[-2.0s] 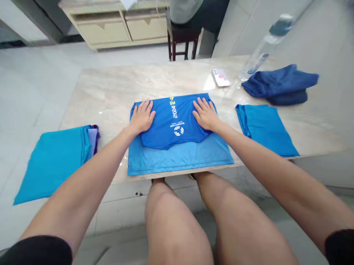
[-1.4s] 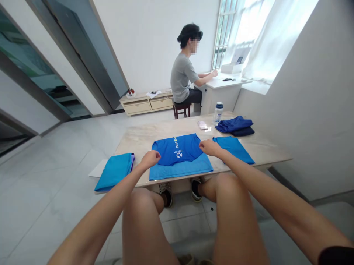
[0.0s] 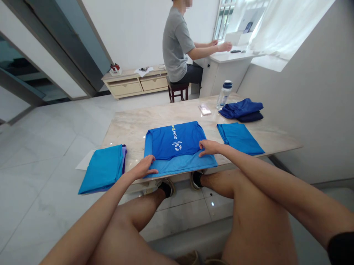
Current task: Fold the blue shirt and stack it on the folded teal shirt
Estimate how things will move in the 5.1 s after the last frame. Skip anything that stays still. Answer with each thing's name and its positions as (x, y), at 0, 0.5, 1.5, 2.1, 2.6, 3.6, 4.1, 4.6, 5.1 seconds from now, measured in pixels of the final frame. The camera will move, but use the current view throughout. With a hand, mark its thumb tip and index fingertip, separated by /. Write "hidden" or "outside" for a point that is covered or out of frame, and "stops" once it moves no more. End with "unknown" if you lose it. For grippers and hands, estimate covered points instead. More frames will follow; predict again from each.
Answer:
blue printed T-shirt: (178, 149) (177, 151) (177, 152) (176, 153) (180, 155) (166, 158) (165, 160) (166, 159) (164, 157)
left hand: (158, 171)/(154, 163) (161, 162)/(162, 161) (162, 165)/(162, 167) (212, 158)/(201, 155) (210, 156)/(208, 160) (156, 162)/(158, 167) (150, 164)/(153, 168) (151, 168)/(147, 161) (163, 169)/(165, 167)
right hand: (202, 156)/(202, 150) (199, 152)/(196, 150) (202, 146)/(198, 146) (221, 143)/(218, 145) unknown

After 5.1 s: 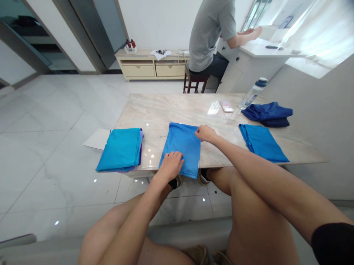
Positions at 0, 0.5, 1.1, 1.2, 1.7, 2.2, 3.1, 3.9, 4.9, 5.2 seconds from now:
blue printed T-shirt: (183, 148) (183, 150) (180, 148) (181, 148) (180, 150) (180, 151) (188, 142) (177, 131) (179, 149) (179, 150)
left hand: (183, 160)/(184, 158) (170, 162)/(170, 161) (173, 162)/(172, 152) (173, 161)/(171, 150) (169, 158)/(166, 156) (167, 143)/(163, 143) unknown
right hand: (197, 134)/(198, 137) (191, 138)/(186, 133) (188, 126)/(188, 125) (190, 126)/(192, 126) (199, 132)/(201, 134) (191, 146)/(196, 147) (203, 126)/(203, 130) (197, 110)/(197, 114) (202, 145)/(204, 147) (192, 140)/(194, 140)

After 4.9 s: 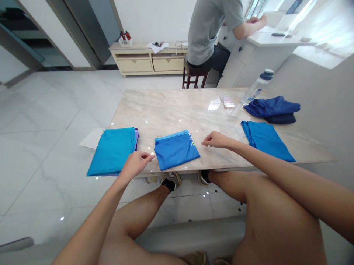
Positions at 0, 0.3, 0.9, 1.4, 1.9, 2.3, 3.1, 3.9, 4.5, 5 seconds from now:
blue printed T-shirt: (176, 150) (177, 150) (177, 149) (177, 149) (178, 151) (178, 151) (176, 150) (184, 157) (113, 182) (83, 156)
left hand: (154, 156)/(152, 161) (159, 150)/(155, 147) (159, 141)/(158, 140) (159, 143)/(159, 141) (159, 146)/(160, 145) (157, 146)/(157, 145) (172, 153)/(172, 142) (173, 160)/(167, 161) (102, 160)/(95, 161) (59, 136)/(52, 139)
right hand: (201, 145)/(204, 147) (191, 139)/(193, 139) (188, 135)/(187, 135) (186, 134)/(185, 132) (186, 134)/(185, 133) (185, 133)/(184, 133) (178, 149)/(177, 137) (212, 114)/(208, 114) (205, 174)/(202, 173) (214, 179)/(211, 180)

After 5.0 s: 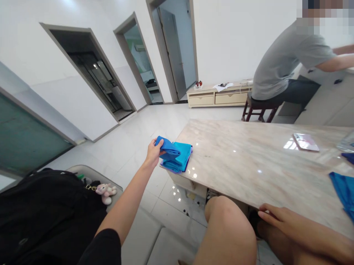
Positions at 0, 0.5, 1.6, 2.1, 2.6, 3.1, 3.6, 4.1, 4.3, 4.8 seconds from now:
blue printed T-shirt: (169, 150) (176, 149) (180, 159) (177, 155) stops
left hand: (165, 138)/(161, 139) (171, 142)/(168, 142) (180, 155)/(174, 151) (172, 147)/(170, 146) (183, 157)/(185, 149) (215, 182)/(217, 192) (250, 222)/(243, 201) (245, 217)/(252, 211) (255, 219)/(261, 219) (244, 237)/(244, 212)
right hand: (257, 212)/(256, 217) (245, 208)/(244, 211) (242, 206)/(249, 215) (242, 205)/(250, 216) (237, 207)/(239, 215) (263, 191)/(251, 197) (306, 258)/(297, 238) outside/(351, 245) outside/(327, 238) outside

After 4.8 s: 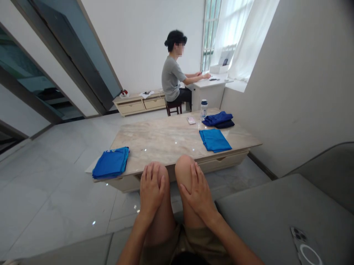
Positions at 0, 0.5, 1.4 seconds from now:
left hand: (161, 175)/(158, 163) (160, 198)/(151, 180) (157, 197)/(149, 181)

